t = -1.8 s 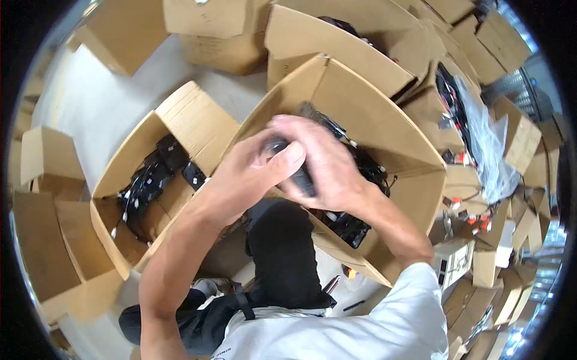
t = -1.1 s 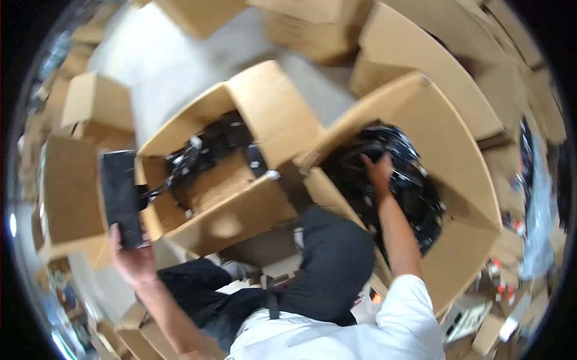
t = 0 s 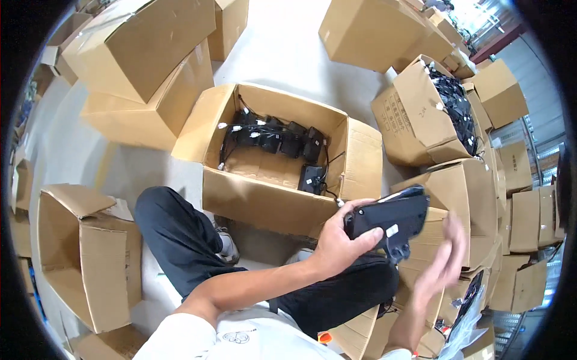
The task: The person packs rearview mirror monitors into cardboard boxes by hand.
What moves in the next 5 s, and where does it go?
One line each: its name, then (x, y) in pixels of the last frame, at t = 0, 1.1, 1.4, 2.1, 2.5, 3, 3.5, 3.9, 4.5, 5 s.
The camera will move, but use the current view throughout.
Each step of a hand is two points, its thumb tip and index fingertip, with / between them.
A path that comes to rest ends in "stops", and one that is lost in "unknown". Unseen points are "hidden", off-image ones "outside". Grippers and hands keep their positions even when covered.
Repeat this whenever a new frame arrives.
black mirror monitor with cable: (389, 221) (287, 171) stops
black mirror monitor with cable: hidden hidden hidden (388, 258) (412, 263) (329, 142) hidden hidden hidden hidden
black mirror monitor with cable: hidden hidden hidden hidden hidden (370, 306) (482, 281) (485, 282) (282, 144) (277, 154)
left hand: (383, 233)/(375, 204) (283, 178)/(283, 179) (289, 183)/(277, 187) (268, 144)/(267, 142) (400, 257)/(430, 247) (333, 150)/(329, 140) (401, 265)/(434, 243) (369, 225)/(389, 191) (258, 158)/(256, 159) (257, 176)/(254, 177)
right hand: (433, 241)/(437, 223) (399, 200)/(402, 181) (407, 281)/(408, 280) (377, 282)/(383, 280) (432, 267)/(420, 260) (357, 305)/(362, 299) (444, 258)/(431, 250) (443, 207)/(414, 198) (297, 172)/(297, 169) (292, 174)/(295, 171)

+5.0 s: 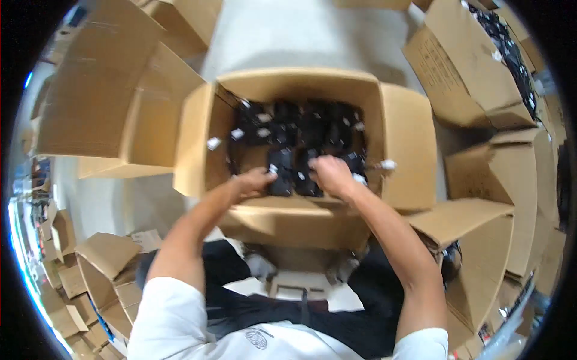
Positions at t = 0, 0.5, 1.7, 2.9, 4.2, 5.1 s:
black mirror monitor with cable: (280, 171) hidden (283, 186) stops
left hand: (277, 178)/(276, 177) (302, 185)/(295, 184) (315, 202)/(306, 201) (315, 202)/(305, 200) (315, 202)/(307, 200) (427, 222)/(433, 198)
right hand: (314, 177)/(317, 171) (462, 232)/(469, 216) (398, 268)/(402, 258) (400, 270)/(402, 264) (402, 270)/(403, 267) (465, 326)/(474, 331)

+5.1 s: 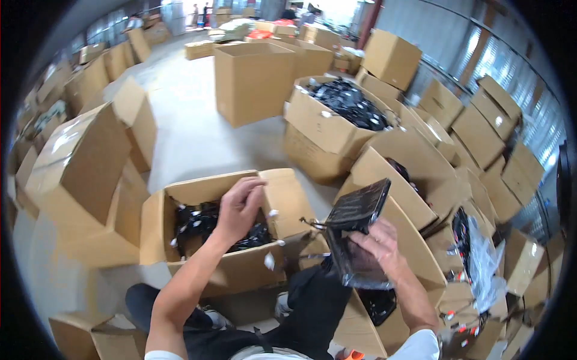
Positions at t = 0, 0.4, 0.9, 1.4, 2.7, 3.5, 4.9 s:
black mirror monitor with cable: (359, 205) (240, 212) (192, 190) (221, 190) hidden hidden hidden
black mirror monitor with cable: (359, 261) (254, 276) (218, 206) (220, 211) (239, 224) (191, 242) (193, 249)
left hand: (262, 192)/(265, 186) (227, 204)/(237, 192) (193, 181)/(203, 186) (213, 199)/(214, 195) (242, 233)/(241, 228) (193, 252)/(189, 257) (188, 259)/(185, 254)
right hand: (355, 244)/(355, 236) (258, 253)/(246, 244) (242, 221)/(246, 200) (241, 206)/(261, 175) (253, 182)/(256, 186) (218, 244)/(219, 243) (340, 236)/(338, 223)

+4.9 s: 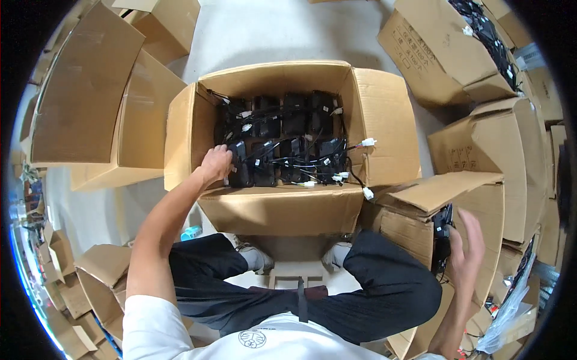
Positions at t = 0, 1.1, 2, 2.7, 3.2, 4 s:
black mirror monitor with cable: hidden hidden hidden (439, 231) (449, 215) (264, 120)
left hand: (232, 171)/(229, 164) (331, 168)/(338, 154) (281, 127)/(266, 118) (298, 186)/(294, 182) (345, 186)/(348, 169) (267, 169)/(248, 149)
right hand: (453, 232)/(460, 212) (440, 272)/(436, 270) (437, 271)/(432, 268) (430, 232)/(435, 230) (458, 225)/(458, 224) (416, 188)/(423, 195)

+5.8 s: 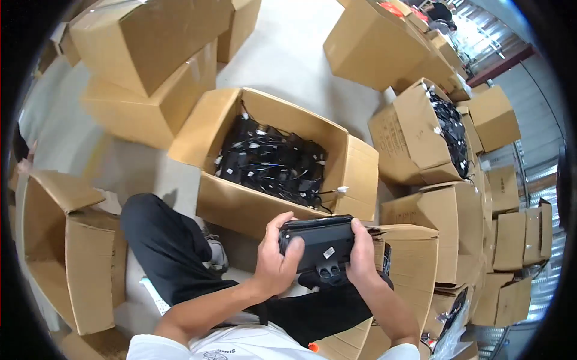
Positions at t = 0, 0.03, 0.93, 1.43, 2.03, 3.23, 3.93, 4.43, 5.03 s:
black mirror monitor with cable: (319, 247) (319, 246) (316, 155) (315, 153) (323, 158) stops
black mirror monitor with cable: hidden hidden hidden hidden (371, 297) (399, 237) (317, 209) (285, 144) (300, 147)
left hand: (302, 242)/(289, 217) (304, 245)/(291, 219) (310, 156)/(307, 159) (311, 164)/(297, 165) (230, 145)/(229, 146) (342, 221)/(353, 224) (317, 205)/(326, 187) (283, 136)/(285, 141) (295, 147)/(280, 142)
right hand: (358, 221)/(341, 223) (357, 220)/(341, 224) (323, 249)/(314, 232) (357, 255)/(352, 240) (362, 303)/(371, 305) (389, 283)/(401, 264) (344, 242)/(368, 199) (329, 198)/(332, 184) (332, 209)/(333, 191)

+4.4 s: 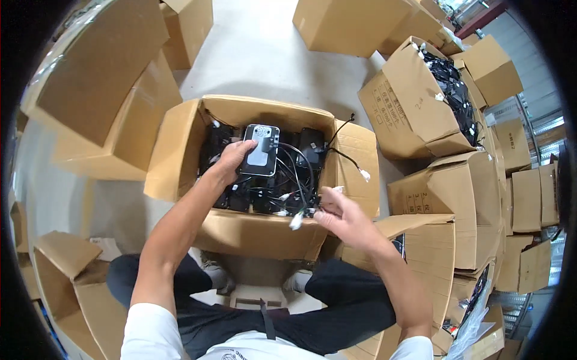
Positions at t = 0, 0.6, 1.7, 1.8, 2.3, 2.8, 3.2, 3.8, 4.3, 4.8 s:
black mirror monitor with cable: (261, 150) (285, 141) stops
black mirror monitor with cable: hidden hidden (376, 285) (374, 289) (395, 288) (517, 243) (478, 250) (379, 342) (403, 293) (273, 284)
black mirror monitor with cable: hidden hidden hidden hidden (373, 319) (475, 274) (348, 292) outside (283, 264) (275, 234)
left hand: (258, 139)/(262, 143) (280, 141)/(263, 138) (229, 202)/(226, 197) (233, 208)/(230, 203) (255, 209)/(254, 202) (345, 253)/(345, 228) (352, 314)/(352, 267) (317, 345)/(350, 299) (274, 261)/(291, 253) (251, 270)/(274, 255)
right hand: (320, 213)/(324, 191) (323, 232)/(323, 206) (367, 292)/(373, 289) (368, 298)/(371, 294) (396, 290)/(394, 293) (519, 276)/(512, 271) (504, 289)/(491, 285) outside (432, 348)/(430, 329) (316, 301)/(313, 291)

